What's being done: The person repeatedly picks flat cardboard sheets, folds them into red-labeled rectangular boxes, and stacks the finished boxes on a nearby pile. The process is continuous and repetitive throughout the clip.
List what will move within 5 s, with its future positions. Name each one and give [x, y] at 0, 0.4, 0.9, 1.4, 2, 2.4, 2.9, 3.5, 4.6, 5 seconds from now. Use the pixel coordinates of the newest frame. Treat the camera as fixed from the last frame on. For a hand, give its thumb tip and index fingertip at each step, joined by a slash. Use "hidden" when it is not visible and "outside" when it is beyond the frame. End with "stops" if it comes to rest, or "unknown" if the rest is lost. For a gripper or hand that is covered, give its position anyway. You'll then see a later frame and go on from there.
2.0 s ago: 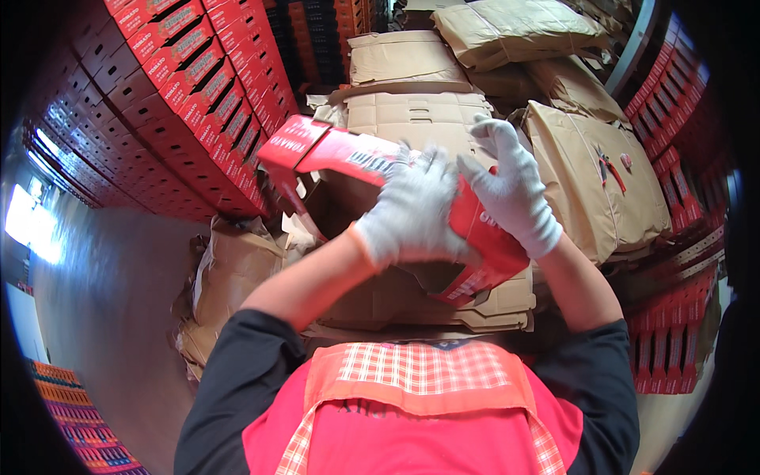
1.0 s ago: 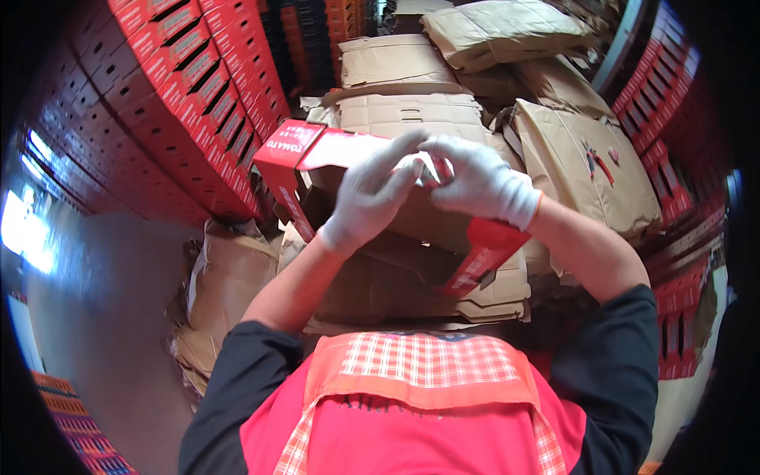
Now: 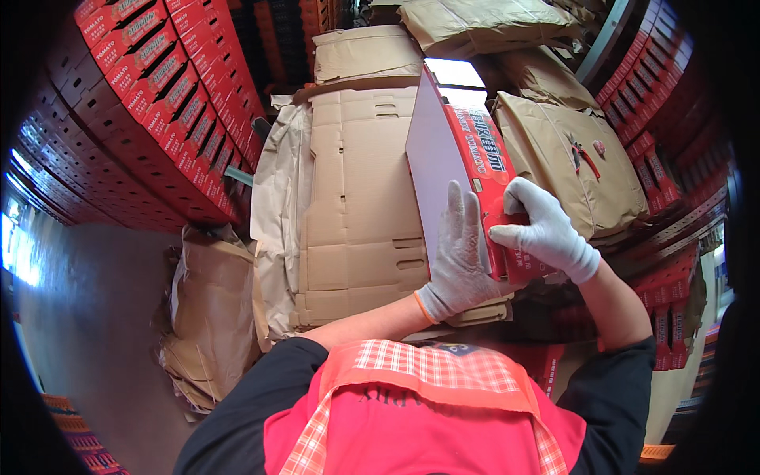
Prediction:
red cardboard tomato box: [463, 172] [443, 171] [336, 200] [566, 272] [606, 373] [600, 374] [606, 365] stops
red cardboard tomato box: [374, 204] [374, 204] [374, 204] [374, 204] [374, 204] [374, 204] [472, 227] [378, 208] [430, 223] [421, 246]
left hand: [523, 274]/[488, 185] [516, 291]/[499, 219] [297, 286]/[288, 260] [353, 312]/[357, 290] [517, 397]/[532, 392] [489, 408]/[501, 407] [358, 258]/[349, 226] [283, 213]/[295, 222] [349, 240]/[344, 238] [349, 342]/[346, 332]
right hand: [493, 233]/[508, 210] [449, 209]/[443, 200] [372, 298]/[350, 232] [471, 355]/[499, 315] [549, 401]/[578, 389] [534, 403]/[559, 390] [481, 346]/[476, 334] [487, 223]/[494, 225] [470, 238]/[477, 224] [470, 341]/[464, 331]

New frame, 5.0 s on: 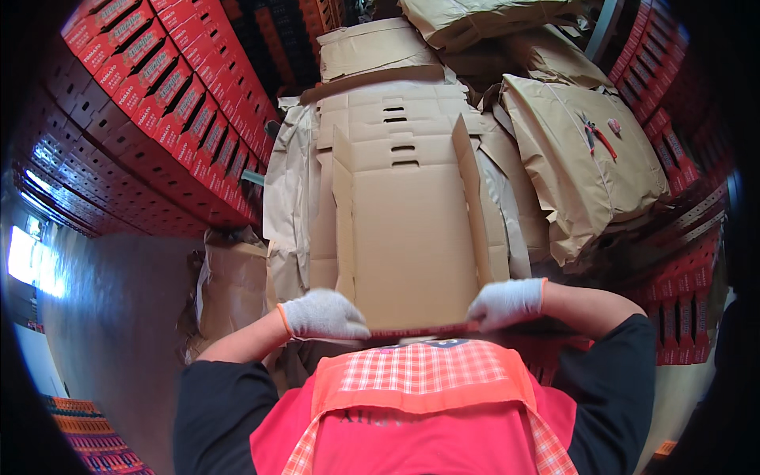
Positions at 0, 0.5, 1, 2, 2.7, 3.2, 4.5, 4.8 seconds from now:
red cardboard tomato box: [410, 237] [422, 199] [360, 204] [358, 197] [375, 180] [439, 145] [411, 210] [423, 224]
left hand: [358, 336]/[357, 327] [348, 252]/[344, 228] [424, 283]/[437, 284] [453, 233]/[408, 156] [358, 344]/[315, 279] [510, 269]/[482, 173] [318, 256]/[316, 222] [335, 289]/[361, 268]
right hand: [482, 335]/[478, 324] [492, 211]/[489, 191] [388, 205]/[375, 158] [411, 136]/[426, 140] [479, 160]/[469, 165] [511, 173]/[506, 140] [492, 198]/[484, 196] [488, 303]/[464, 287]

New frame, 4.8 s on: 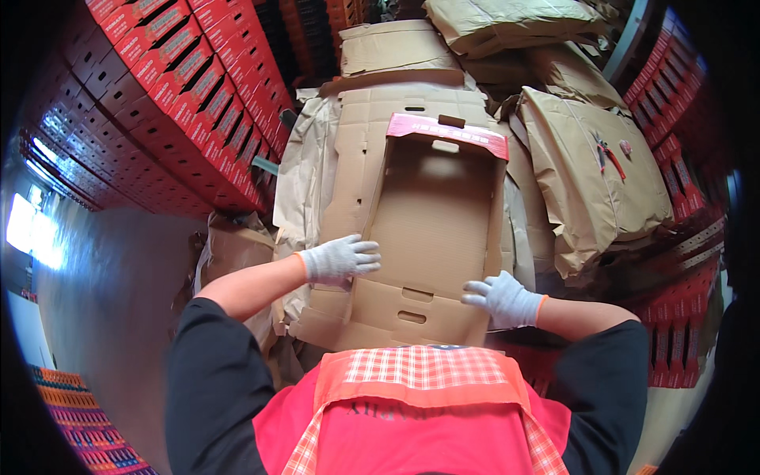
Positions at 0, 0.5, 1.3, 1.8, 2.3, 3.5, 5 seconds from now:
red cardboard tomato box: [430, 226] [425, 225] [453, 199] [400, 206] [395, 203] [423, 179] [433, 155]
left hand: [340, 282]/[368, 263] [365, 313]/[366, 291] [376, 241]/[367, 220] [440, 313]/[442, 286] [492, 251]/[459, 175] [336, 256]/[341, 222] [432, 282]/[417, 225]
right hand: [490, 309]/[469, 291] [486, 297]/[489, 279] [523, 221]/[515, 207] [469, 169]/[471, 135] [533, 177]/[536, 159] [485, 163]/[476, 130] [368, 206]/[370, 183]

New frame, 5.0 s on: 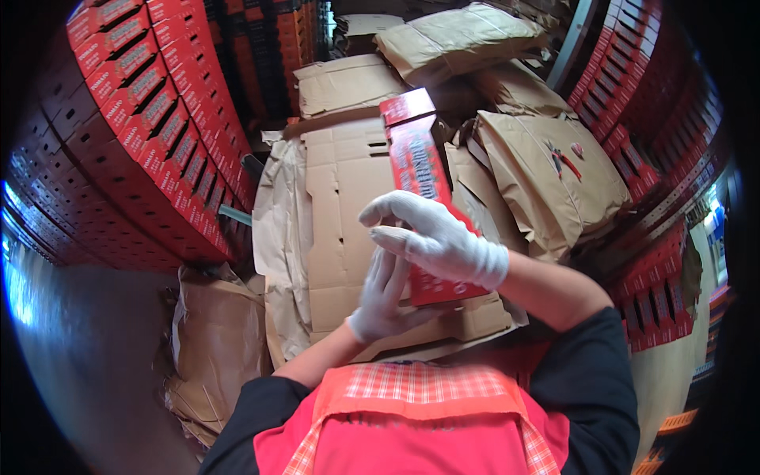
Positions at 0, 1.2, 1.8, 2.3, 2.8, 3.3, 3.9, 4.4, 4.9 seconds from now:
red cardboard tomato box: [427, 190] [644, 352] [640, 359] [630, 339] stops
red cardboard tomato box: [350, 226] [350, 226] [350, 226] [379, 224] [393, 245] [393, 243] [390, 249] [392, 231] [389, 240]
left hand: [435, 304]/[418, 255] [551, 398]/[565, 391] [496, 410]/[509, 406] [320, 261]/[295, 246] [300, 245]/[296, 239] [308, 259]/[307, 246] [326, 268]/[323, 246] [363, 244]/[353, 246] [354, 315]/[350, 295]
right hand: [380, 244]/[374, 222] [589, 387]/[619, 367] [582, 377]/[605, 363] [485, 266]/[488, 262] [464, 232]/[481, 222] [480, 245]/[472, 245] [454, 245]/[446, 233] [472, 238]/[476, 224] [471, 303]/[458, 281]

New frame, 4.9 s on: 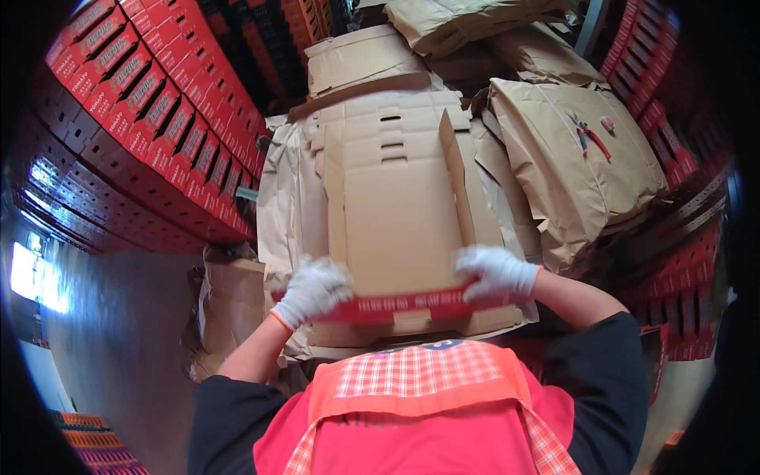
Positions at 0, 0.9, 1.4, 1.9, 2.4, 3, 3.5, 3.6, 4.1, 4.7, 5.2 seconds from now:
red cardboard tomato box: [398, 220] [344, 220] [330, 224] [326, 233] [354, 197] [435, 150] [416, 149] [417, 149] [340, 169] [412, 235] [405, 249]
left hand: [345, 301]/[344, 280] [419, 300]/[428, 292] [435, 244]/[390, 171] [450, 262]/[397, 175] [358, 348]/[335, 273] [487, 266]/[474, 187] [506, 277]/[474, 200] [499, 283]/[471, 204] [458, 325]/[450, 270] [341, 288]/[360, 276] [363, 370]/[390, 335]
right hand: [468, 298]/[456, 272] [392, 223]/[369, 185] [438, 150]/[448, 137] [402, 161]/[409, 163] [437, 155]/[426, 121] [518, 158]/[502, 145] [418, 207]/[414, 196] [386, 213]/[375, 199] [375, 189]/[383, 172] [480, 313]/[457, 283] [476, 327]/[470, 307]

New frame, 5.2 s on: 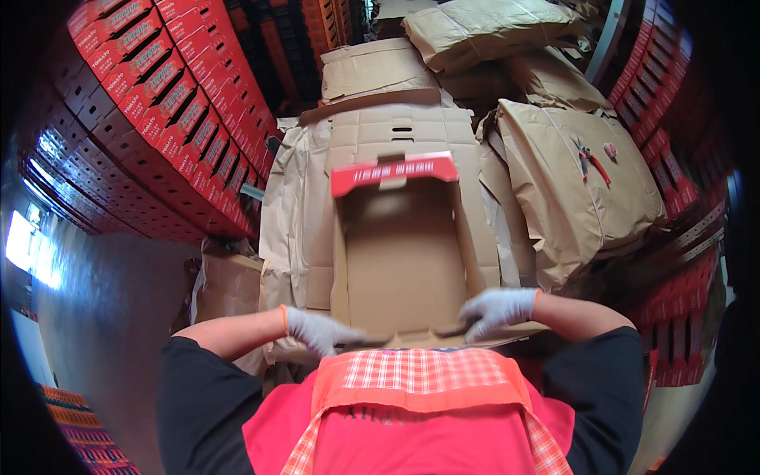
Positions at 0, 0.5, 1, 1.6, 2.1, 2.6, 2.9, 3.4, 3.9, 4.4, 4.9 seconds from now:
red cardboard tomato box: [404, 255] [401, 245] [435, 173] [345, 230] [342, 237] [347, 232] [377, 194] [434, 177] [427, 176] [364, 195] [390, 232]
left hand: [352, 371]/[381, 339] [333, 291]/[336, 270] [404, 285]/[414, 276] [441, 252]/[396, 181] [438, 257]/[398, 191] [357, 263]/[344, 205] [350, 342]/[308, 276] [492, 278]/[468, 209] [502, 291]/[468, 213] [377, 290]/[341, 233] [292, 289]/[309, 281]
right hand: [466, 339]/[462, 319] [463, 272]/[472, 242] [491, 195]/[478, 141] [428, 158]/[438, 138] [403, 169]/[416, 170] [398, 212]/[373, 164] [460, 188]/[453, 188] [492, 204]/[496, 170] [435, 221]/[435, 208] [391, 166]/[374, 155] [399, 307]/[396, 268]

